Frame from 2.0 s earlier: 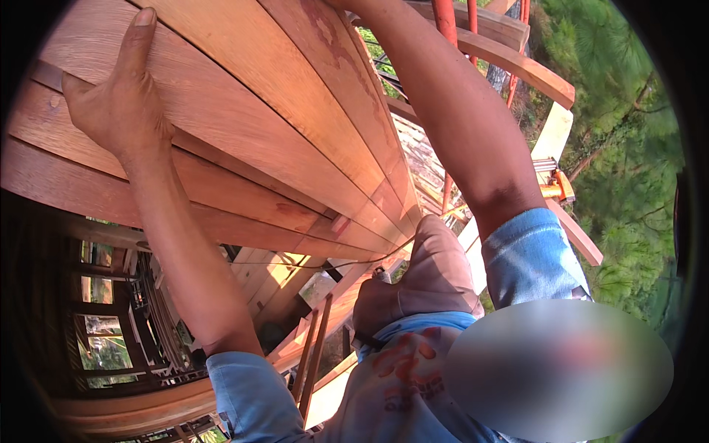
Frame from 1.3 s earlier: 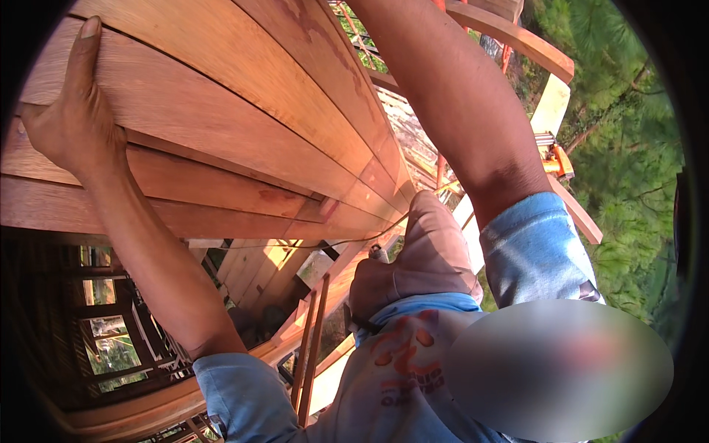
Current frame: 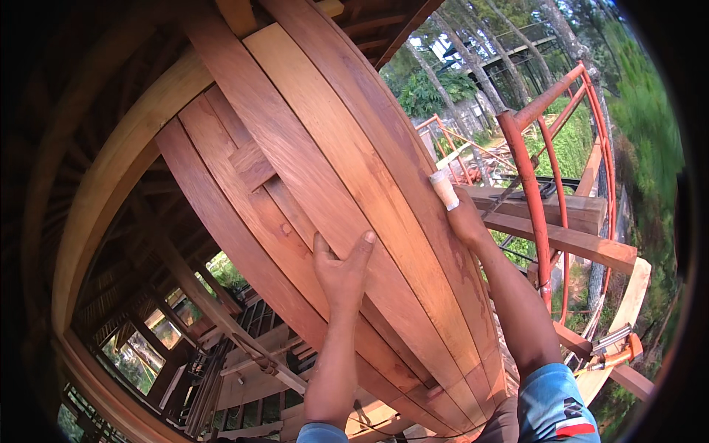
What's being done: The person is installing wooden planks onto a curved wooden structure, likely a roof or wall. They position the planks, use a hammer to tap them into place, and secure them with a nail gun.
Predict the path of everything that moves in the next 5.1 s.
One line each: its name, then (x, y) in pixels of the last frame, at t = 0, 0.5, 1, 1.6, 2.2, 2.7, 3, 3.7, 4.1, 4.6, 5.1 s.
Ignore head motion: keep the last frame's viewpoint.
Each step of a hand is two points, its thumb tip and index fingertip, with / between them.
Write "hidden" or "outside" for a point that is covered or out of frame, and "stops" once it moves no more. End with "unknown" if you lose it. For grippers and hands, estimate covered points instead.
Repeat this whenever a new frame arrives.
long reddish-brown wooden plank: (323, 205) (320, 192) (315, 198) (314, 197) (315, 196) (314, 197) (315, 197) (312, 195) (324, 204) (345, 237) (329, 205)
left hand: (369, 231)/(343, 221) (358, 207)/(322, 195) (360, 206)/(314, 189) (363, 206)/(317, 188) (360, 207)/(319, 190) (361, 207)/(319, 189) (361, 206)/(319, 190) (359, 207)/(312, 189) (357, 203)/(315, 182) (361, 203)/(321, 181) (363, 202)/(319, 184)

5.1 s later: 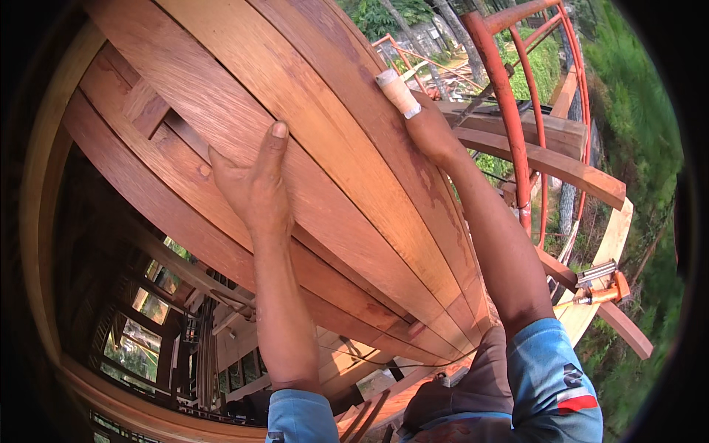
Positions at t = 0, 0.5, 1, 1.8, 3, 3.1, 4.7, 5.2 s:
long reddish-brown wooden plank: (244, 133) (234, 129) (231, 132) (230, 130) (225, 134) (214, 146) (240, 397) (245, 409)
left hand: (284, 119)/(231, 111) (283, 126)/(238, 118) (283, 126)/(236, 117) (284, 127)/(239, 118) (272, 140)/(230, 131) (264, 146)/(227, 135) (211, 385)/(199, 381) (225, 398)/(220, 396)

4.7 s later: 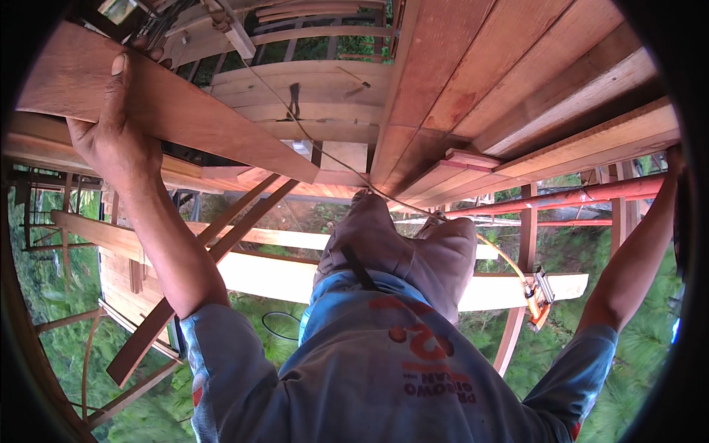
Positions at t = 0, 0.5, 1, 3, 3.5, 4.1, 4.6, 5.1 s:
long reddish-brown wooden plank: (166, 102) (164, 128) (197, 145) (237, 274) (251, 291) (256, 278) (323, 194) (323, 194)
left hand: (125, 64)/(106, 54) (136, 103)/(130, 98) (199, 127)/(202, 118) (253, 250)/(245, 250) (263, 269)/(250, 272) (266, 268)/(271, 273) (345, 133)/(326, 106) outside

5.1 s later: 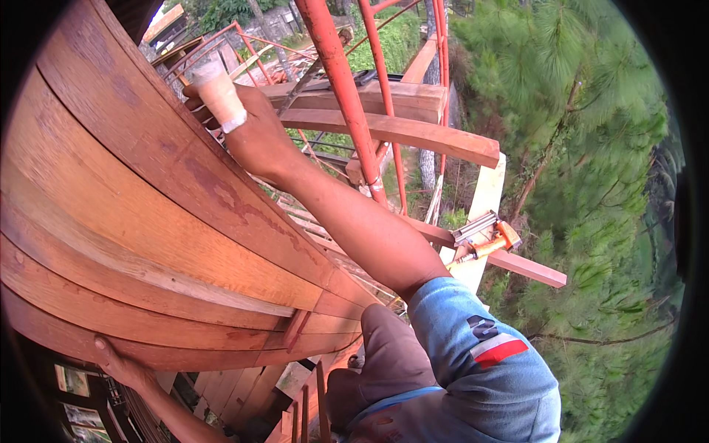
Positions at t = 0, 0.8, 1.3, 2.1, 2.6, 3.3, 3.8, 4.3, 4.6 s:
hand saw with dark handle: (352, 80) (352, 80) (359, 77) (356, 72) (434, 100) hidden hidden hidden hidden
left hand: (97, 340)/(94, 335) (96, 366)/(98, 351) (98, 374)/(100, 356) (117, 352)/(106, 341) (119, 345)/(102, 327) (119, 330)/(96, 316) (116, 334)/(94, 318) (117, 334)/(93, 317) (119, 328)/(94, 314)
right hand: (211, 84)/(206, 102) (344, 76)/(343, 74) (351, 93)/(358, 88) (372, 100)/(370, 99) (459, 164)/(457, 166) unknown

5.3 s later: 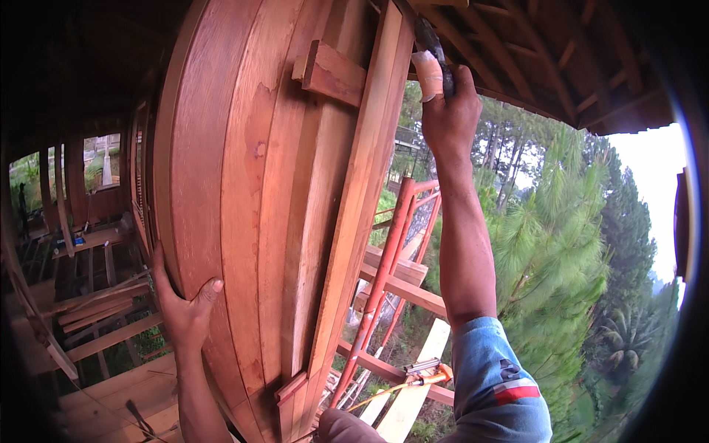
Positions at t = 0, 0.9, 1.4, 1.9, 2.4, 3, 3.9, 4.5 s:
hand saw with dark handle: (423, 31) (451, 45) (456, 60) (444, 54) (448, 50) (448, 50) (432, 42) (415, 36)
right hand: (421, 65)/(441, 81) (470, 86)/(483, 75) (460, 97)/(475, 100) (444, 86)/(465, 101) (461, 84)/(471, 78) (461, 93)/(474, 84) (428, 71)/(445, 92) (403, 56)/(432, 74)

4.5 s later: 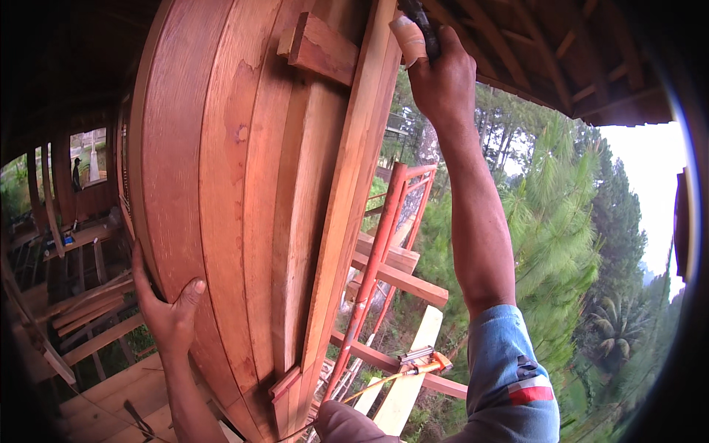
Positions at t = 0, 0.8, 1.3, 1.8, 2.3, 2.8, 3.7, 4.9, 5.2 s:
hand saw with dark handle: (412, 11) (459, 44) (447, 32) (455, 36) (439, 49) (437, 47) (433, 46) (424, 47) (423, 44)
right hand: (399, 31)/(428, 53) (472, 82)/(482, 69) (449, 69)/(464, 69) (464, 72)/(471, 66) (431, 93)/(463, 100) (433, 92)/(465, 87) (426, 94)/(457, 98) (419, 87)/(453, 90) (416, 82)/(451, 85)

